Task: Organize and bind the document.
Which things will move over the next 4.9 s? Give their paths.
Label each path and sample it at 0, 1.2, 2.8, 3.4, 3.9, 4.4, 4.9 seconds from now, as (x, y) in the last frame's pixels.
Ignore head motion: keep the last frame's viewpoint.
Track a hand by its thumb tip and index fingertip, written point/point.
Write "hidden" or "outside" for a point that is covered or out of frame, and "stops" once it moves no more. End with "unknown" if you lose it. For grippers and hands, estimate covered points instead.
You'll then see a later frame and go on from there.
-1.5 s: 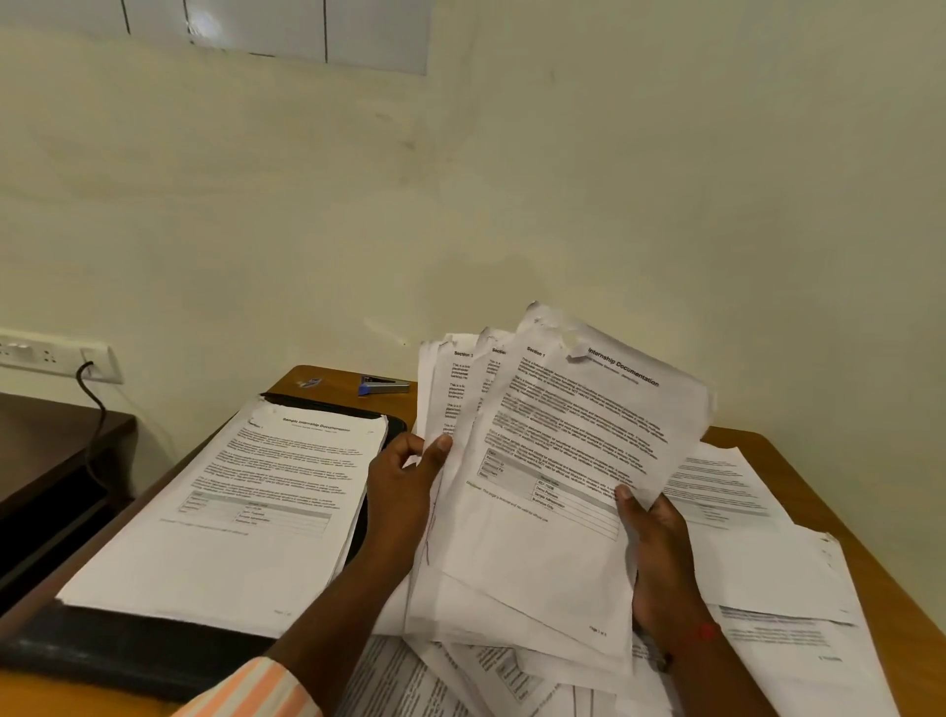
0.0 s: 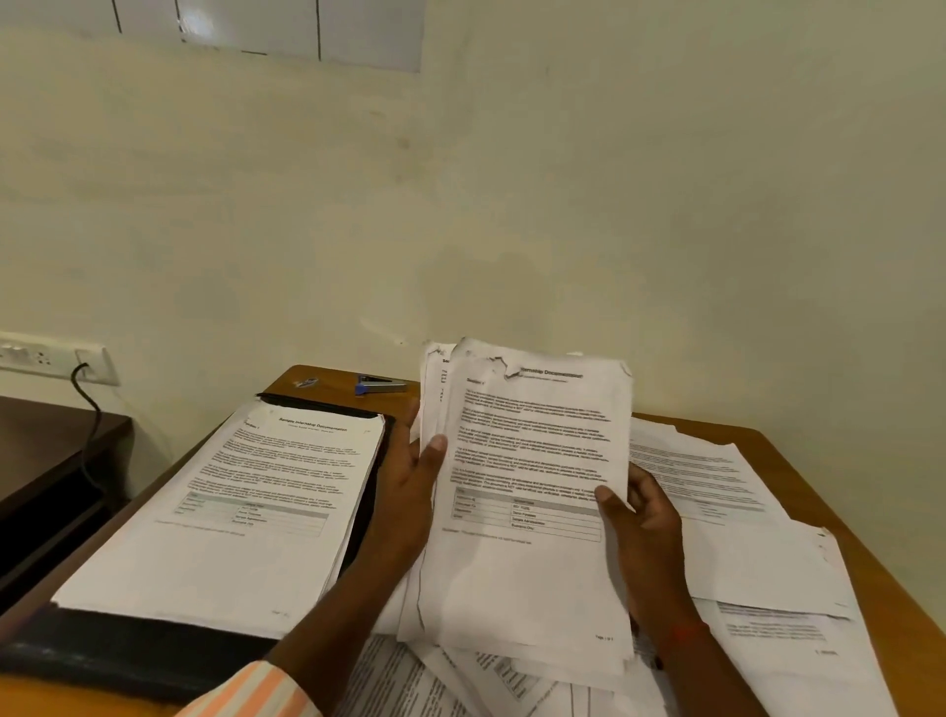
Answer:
stack of printed pages with torn top: (529, 503) (442, 402) (411, 400) (370, 398) (370, 395) (478, 439) (500, 498)
printed sheet: (732, 520) (732, 518) (597, 601) (639, 605) (679, 619) stops
printed sheet: hidden (466, 506) (466, 506) (466, 506) (466, 502) (450, 576) (469, 543)
left hand: (441, 442)/(424, 400) (405, 437)/(395, 418) (399, 447)/(397, 439) (405, 446)/(451, 441) (412, 447)/(448, 438) (433, 461)/(436, 458) (442, 486)/(435, 483)
right hand: (600, 490)/(609, 460) (627, 524)/(666, 511) (581, 567)/(642, 545) (546, 535)/(561, 497) (444, 596)/(480, 539) (454, 623)/(482, 576) (474, 616)/(488, 582)

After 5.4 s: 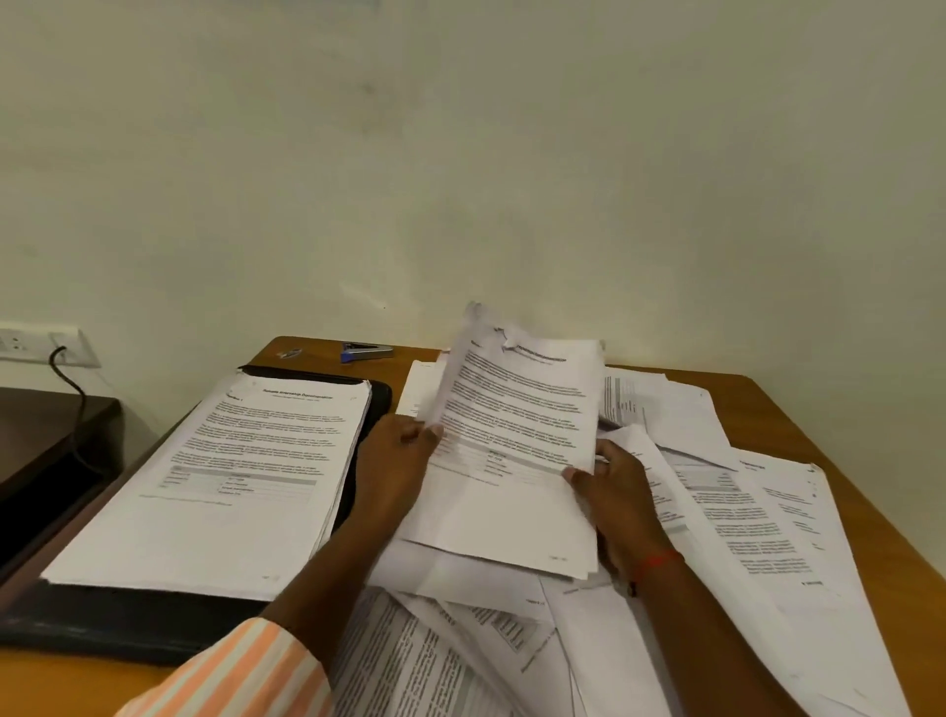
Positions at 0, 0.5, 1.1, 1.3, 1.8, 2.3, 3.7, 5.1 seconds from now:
stack of printed pages with torn top: (510, 444) (534, 447) (482, 463) (474, 443) (497, 410) (485, 389) (478, 450) (456, 516)
printed sheet: (443, 488) (441, 462) hidden hidden hidden hidden hidden hidden
left hand: (438, 424)/(432, 436) (413, 405)/(411, 414) (425, 407)/(398, 375) (409, 393)/(377, 335) (406, 368)/(405, 340) (370, 310)/(342, 291) (409, 433)/(394, 406) (356, 333)/(378, 348)
right hand: (563, 472)/(565, 449) (590, 468)/(593, 443) (547, 473)/(545, 437) (539, 457)/(543, 428) (555, 398)/(563, 365) (567, 378)/(588, 330) (522, 500)/(539, 468) (529, 506)/(521, 467)

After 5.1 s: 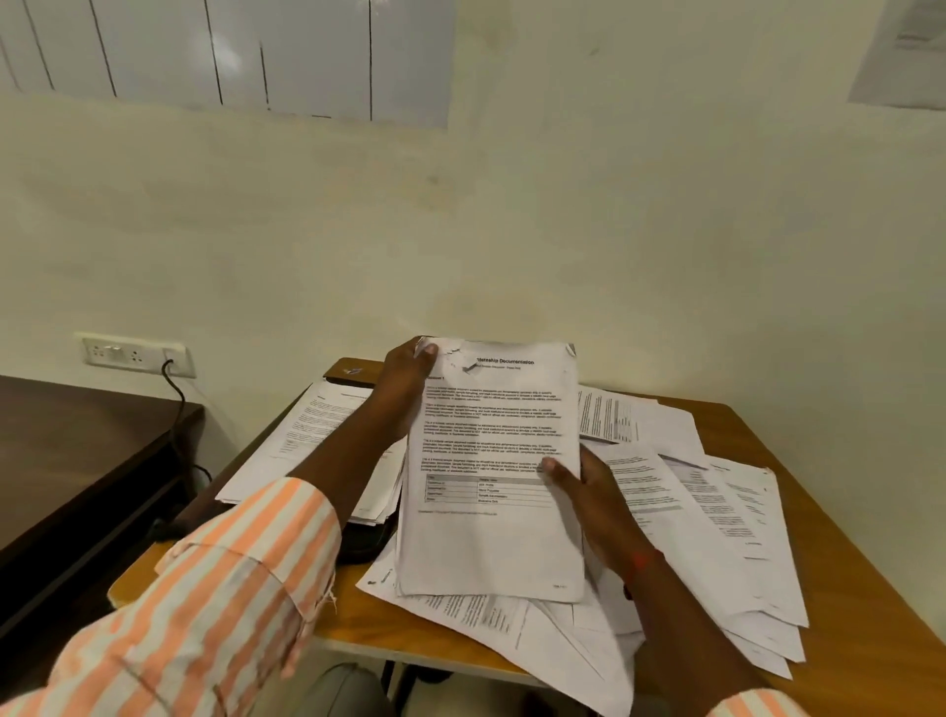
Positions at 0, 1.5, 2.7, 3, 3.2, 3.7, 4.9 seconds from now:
stack of printed pages with torn top: (495, 467) (465, 511) (466, 509) (466, 511) (464, 508) (464, 511) (480, 403)
small blue stapler: (409, 367) (409, 367) (437, 389) (436, 394) (432, 399) (427, 402) hidden
left hand: (433, 346)/(446, 356) (421, 410)/(415, 406) (416, 413)/(400, 404) (420, 411)/(406, 405) (418, 412)/(406, 404) (419, 413)/(413, 404) (416, 308)/(409, 302)
right hand: (544, 459)/(539, 436) (488, 383)/(499, 388) (436, 399)/(437, 392) (435, 405)/(430, 389) (429, 410)/(428, 396) (422, 412)/(425, 400) (563, 335)/(531, 341)

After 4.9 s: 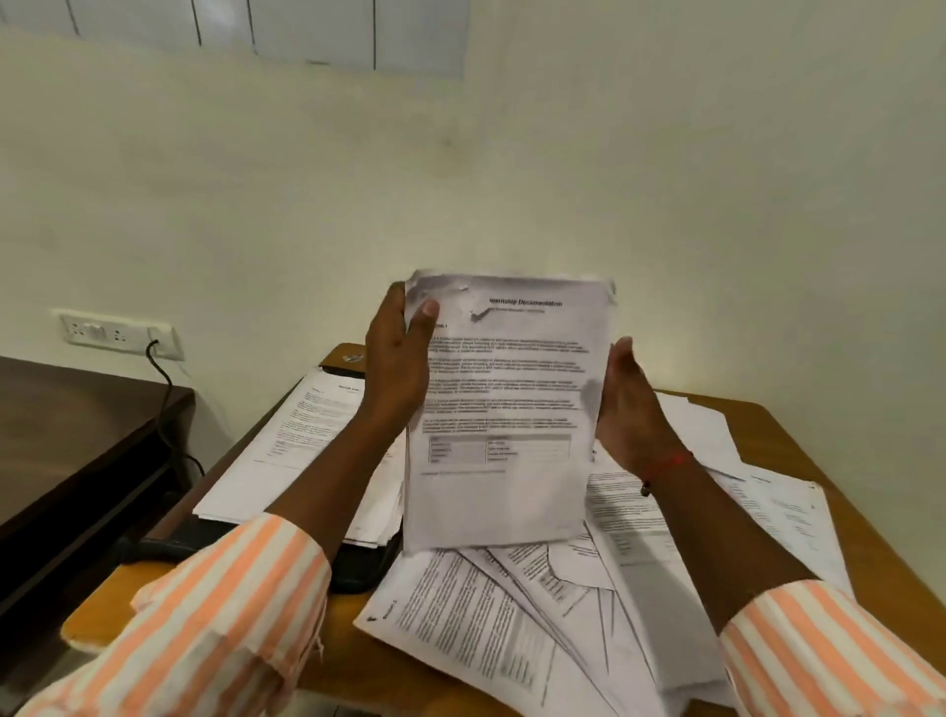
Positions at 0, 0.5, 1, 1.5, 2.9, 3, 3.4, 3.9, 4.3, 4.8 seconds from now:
stack of printed pages with torn top: (503, 411) (522, 430) (522, 419) (523, 431) (532, 436) (529, 439) (531, 429) (490, 503) (478, 515) (487, 522)
small blue stapler: hidden hidden hidden hidden hidden hidden hidden hidden (556, 433) (502, 389)
left hand: (428, 297)/(420, 288) (456, 402)/(447, 385) (474, 466)/(454, 441) (469, 472)/(449, 441) (480, 361)/(460, 360) (477, 376)/(457, 373) (481, 381)/(469, 365) (448, 420)/(447, 420) (442, 434)/(436, 428) (449, 435)/(440, 430)
right hand: (605, 333)/(561, 337) (557, 446)/(566, 418) (551, 537)/(545, 500) (604, 432)/(597, 416) (598, 364)/(605, 348) (586, 385)/(593, 368) (585, 391)/(591, 377) (600, 413)/(583, 432) (555, 450)/(558, 447) (500, 399)/(492, 385)

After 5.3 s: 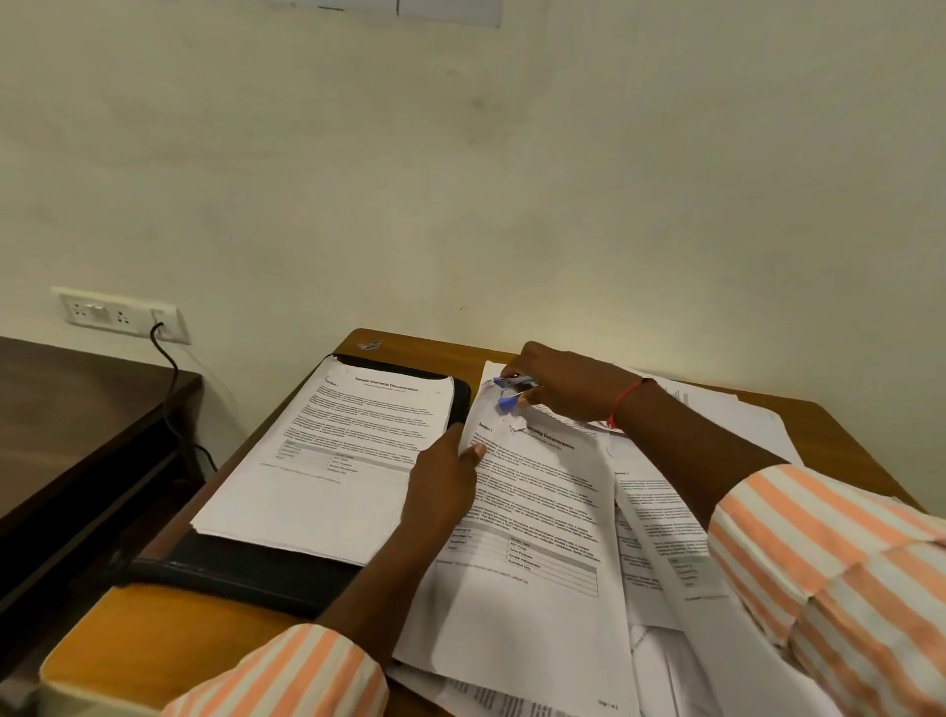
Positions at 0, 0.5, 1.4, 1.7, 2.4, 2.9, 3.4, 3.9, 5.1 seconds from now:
stack of printed pages with torn top: (525, 540) (530, 538) (529, 540) (530, 540) (418, 466) (360, 456) (361, 473) (362, 471) (340, 455)
small blue stapler: (516, 390) (511, 392) (514, 391) (513, 390) (500, 376) (458, 376) (426, 350) stops
left hand: (484, 439)/(474, 436) (487, 442)/(476, 429) (489, 443)/(476, 433) (488, 442)/(476, 429) (390, 385)/(383, 387) (310, 382)/(294, 383) (320, 395)/(300, 392) (318, 396)/(293, 383) (483, 443)/(469, 418)
right hand: (506, 403)/(503, 382) (518, 394)/(494, 384) (521, 382)/(502, 379) (521, 382)/(508, 386) (494, 383)/(500, 382) (452, 380)/(459, 381) (431, 358)/(433, 352) (449, 360)/(451, 347) (601, 483)/(617, 470)

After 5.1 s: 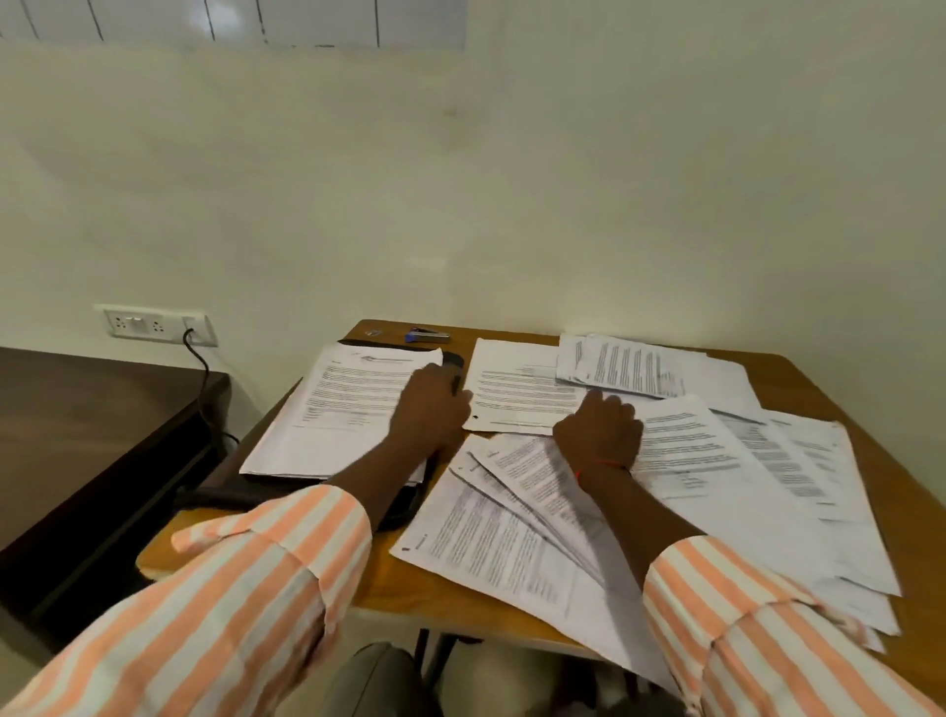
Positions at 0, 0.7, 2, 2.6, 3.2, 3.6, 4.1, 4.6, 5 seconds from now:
printed sheet: (709, 480) (619, 478) (583, 428) (580, 429) (569, 399) (582, 400) stops
printed sheet: (783, 473) (783, 473) (707, 468) (665, 418) (708, 360) (668, 346) (556, 375) (566, 391) (542, 406)
printed sheet: hidden hidden hidden hidden (678, 476) (678, 476) (725, 467) (695, 421) (694, 346)
left hand: (470, 391)/(458, 374) (561, 403)/(548, 383) (502, 380)/(487, 363) (567, 460)/(571, 426) (577, 425)/(574, 417) (599, 409)/(587, 380) (509, 394)/(497, 362) (510, 405)/(469, 345) (570, 446)/(578, 432)
right hand: (572, 419)/(586, 410) (640, 412)/(651, 415) (666, 428)/(706, 434) (725, 399)/(720, 402) (738, 402)/(747, 393) (690, 394)/(688, 380) (692, 446)/(767, 449) (718, 390)/(719, 381) (742, 371)/(752, 362)

